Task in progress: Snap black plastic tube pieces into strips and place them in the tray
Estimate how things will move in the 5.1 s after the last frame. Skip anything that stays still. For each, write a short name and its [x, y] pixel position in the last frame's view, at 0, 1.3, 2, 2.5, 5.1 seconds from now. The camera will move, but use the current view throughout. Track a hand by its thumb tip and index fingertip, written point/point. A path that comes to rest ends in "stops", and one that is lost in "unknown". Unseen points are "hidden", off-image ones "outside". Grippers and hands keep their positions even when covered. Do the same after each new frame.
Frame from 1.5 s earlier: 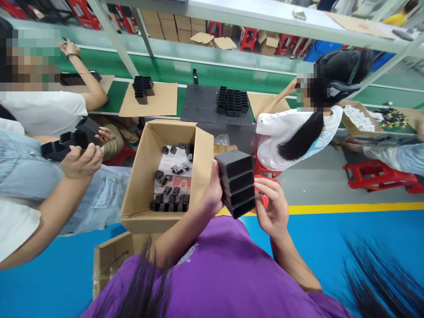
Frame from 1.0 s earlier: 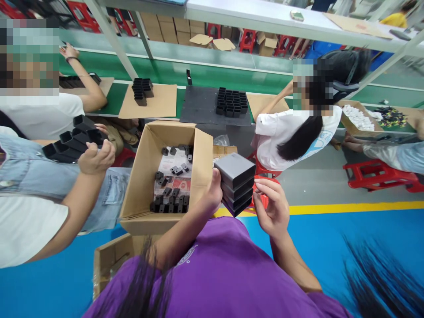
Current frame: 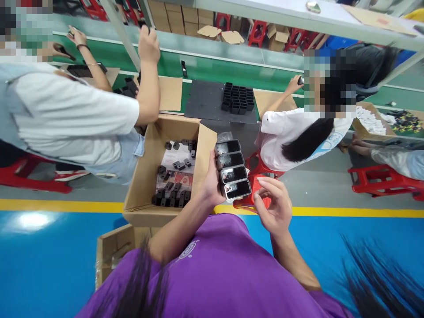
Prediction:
row of four black plastic tube pieces: [233, 170] [237, 175] [239, 177] [239, 177] [275, 204]
left hand: [212, 152]/[240, 154] [216, 154]/[239, 166] [218, 156]/[248, 159] [219, 156]/[247, 164] [266, 231]/[265, 169]
right hand: [258, 195]/[258, 184] [260, 203]/[259, 197] [252, 210]/[245, 207] [261, 209]/[262, 197] unknown

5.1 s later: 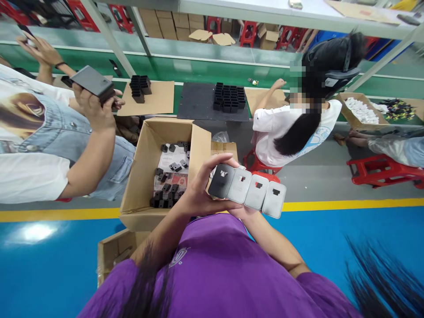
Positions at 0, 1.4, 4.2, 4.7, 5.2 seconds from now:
row of four black plastic tube pieces: [247, 189] [254, 188] [234, 175] [235, 176] [229, 174]
left hand: [242, 217]/[234, 157] [241, 209]/[240, 160] [245, 193]/[244, 155] [242, 197]/[244, 156] [229, 213]/[214, 143]

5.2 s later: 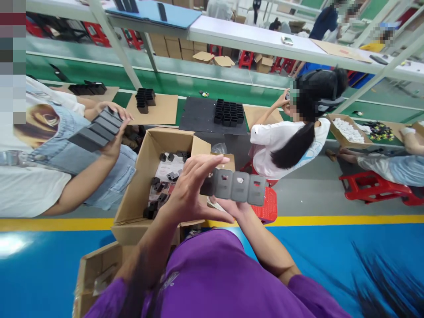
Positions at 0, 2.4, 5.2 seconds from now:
row of four black plastic tube pieces: [233, 185] [220, 161] hidden
right hand: [229, 175]/[219, 178] [222, 163]/[224, 157] [172, 202]/[171, 198]

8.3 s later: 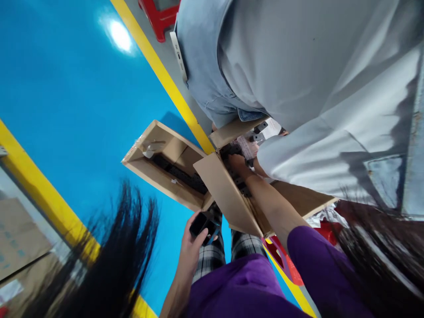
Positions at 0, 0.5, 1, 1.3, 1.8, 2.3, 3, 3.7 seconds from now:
bunch of black plastic tube pieces: [203, 227] [202, 211] [212, 226] [214, 237] [209, 236] [204, 233] outside outside
left hand: [206, 225]/[199, 213] [205, 210]/[197, 198] [214, 225]/[211, 207] [217, 249]/[213, 214] [214, 239]/[204, 212] [210, 238]/[197, 209] outside/[279, 282] outside/[296, 291]

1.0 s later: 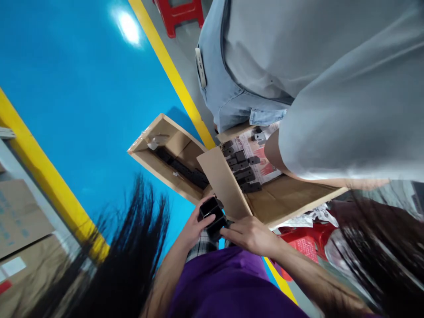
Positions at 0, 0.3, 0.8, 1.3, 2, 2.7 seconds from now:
bunch of black plastic tube pieces: [213, 216] [214, 227] [209, 225] [205, 222] outside outside
left hand: [215, 215]/[212, 199] [217, 238]/[214, 206] [215, 229]/[205, 204] [211, 226]/[199, 200] outside/[274, 264] outside/[289, 272]
right hand: [226, 237]/[221, 234] [221, 250]/[220, 248] unknown

